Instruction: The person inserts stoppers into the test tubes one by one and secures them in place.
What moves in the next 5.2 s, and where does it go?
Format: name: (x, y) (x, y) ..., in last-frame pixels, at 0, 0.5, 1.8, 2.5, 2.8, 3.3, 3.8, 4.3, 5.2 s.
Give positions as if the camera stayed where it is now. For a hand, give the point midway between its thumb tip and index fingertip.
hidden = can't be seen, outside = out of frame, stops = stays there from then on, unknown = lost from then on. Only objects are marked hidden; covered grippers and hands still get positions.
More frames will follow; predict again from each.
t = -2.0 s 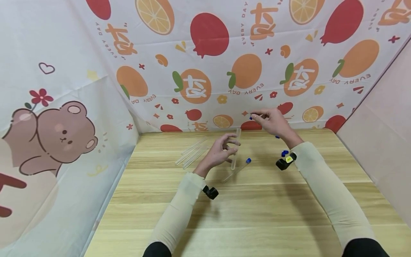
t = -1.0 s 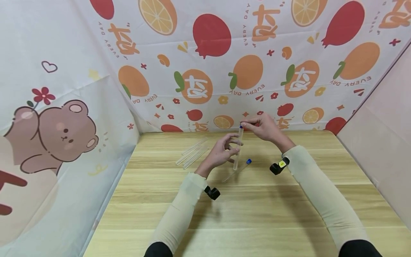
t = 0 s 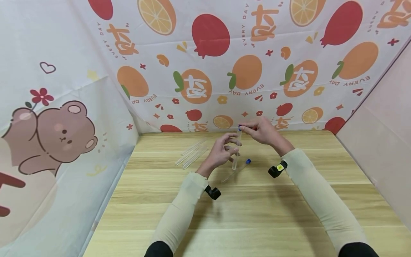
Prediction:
clear test tube: (237, 149) (237, 149) (238, 145) (233, 145) (231, 147) (230, 151) (230, 156) (230, 159) (230, 163)
blue stopper: (240, 127) (240, 126) (241, 123) (239, 122) (238, 126) (240, 133) (240, 140) (241, 145) (242, 152)
left hand: (229, 142) (230, 141) (230, 137) (225, 140) (222, 143) (221, 150) (221, 156) (220, 159) (219, 162)
right hand: (229, 127) (229, 127) (229, 124) (226, 124) (225, 127) (226, 136) (227, 142) (228, 148) (230, 153)

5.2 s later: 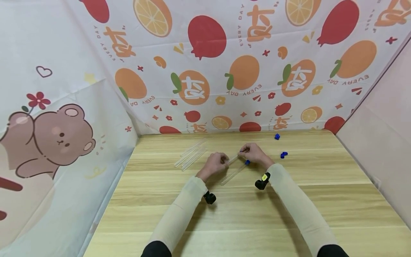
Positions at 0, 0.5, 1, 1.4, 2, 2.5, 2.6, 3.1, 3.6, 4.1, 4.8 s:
left hand: (218, 163) (218, 163) (219, 165) (219, 163) (213, 152) (203, 148) (200, 148) (191, 151) (188, 155) (191, 153) (193, 153)
right hand: (229, 154) (229, 154) (230, 154) (230, 153) (234, 143) (244, 135) (246, 135) (257, 137) (264, 140) (267, 142) (269, 143)

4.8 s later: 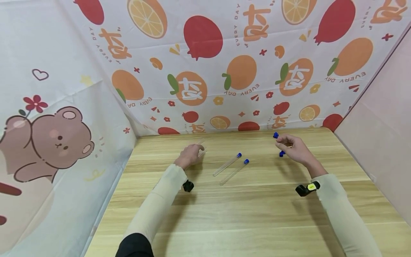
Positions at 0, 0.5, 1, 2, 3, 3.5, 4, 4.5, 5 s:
clear test tube: hidden (197, 160) (198, 163) (198, 165) (200, 166) (200, 166) (201, 165) (206, 155) (211, 154)
left hand: (191, 153) (193, 155) (195, 155) (192, 159) (196, 161) (195, 161) (195, 156) (197, 147) (201, 144)
right hand: (267, 143) (266, 144) (267, 144) (266, 146) (267, 148) (270, 146) (272, 150) (270, 156) (270, 158)

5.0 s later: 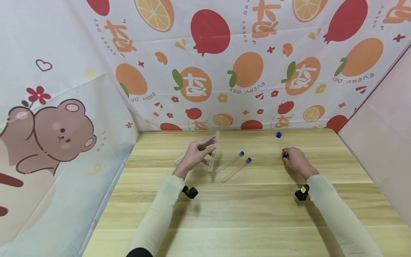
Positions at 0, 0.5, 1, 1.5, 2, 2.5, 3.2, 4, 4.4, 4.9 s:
clear test tube: (214, 151) (217, 152) (221, 153) (224, 152) (227, 154) (228, 153) (230, 153) (232, 152) stops
blue stopper: (285, 155) (283, 148) (279, 136) (272, 124) (262, 117) (251, 115) (242, 122) (238, 128) stops
left hand: (205, 142) (208, 142) (211, 143) (214, 143) (217, 144) (219, 144) (221, 143) (222, 142) stops
right hand: (273, 157) (271, 149) (269, 135) (261, 120) (252, 114) (240, 112) (230, 119) (227, 125) (224, 127) (224, 128)

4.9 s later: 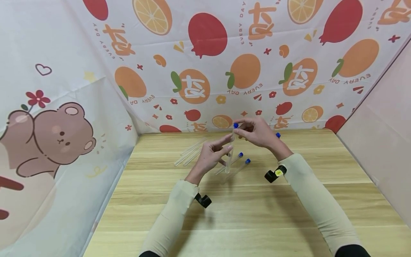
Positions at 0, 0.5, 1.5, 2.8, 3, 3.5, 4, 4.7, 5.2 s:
blue stopper: (236, 126) (237, 124) (237, 123) (235, 124) (236, 124) (236, 129) (235, 130) (233, 127) (235, 134)
left hand: (222, 141) (223, 144) (224, 143) (223, 144) (224, 144) (226, 147) (226, 150) (218, 144) (215, 149)

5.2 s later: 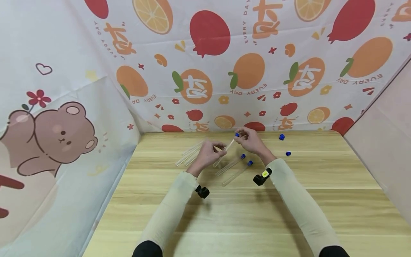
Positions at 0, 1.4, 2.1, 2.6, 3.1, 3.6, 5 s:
clear test tube: (225, 151) (225, 160) stops
blue stopper: (238, 135) (237, 150) stops
left hand: (217, 150) (215, 159) (216, 159) (213, 152) (201, 146) (193, 148) (195, 148)
right hand: (224, 136) (228, 149) (229, 148) (235, 141) (254, 133) (272, 142) (275, 154)

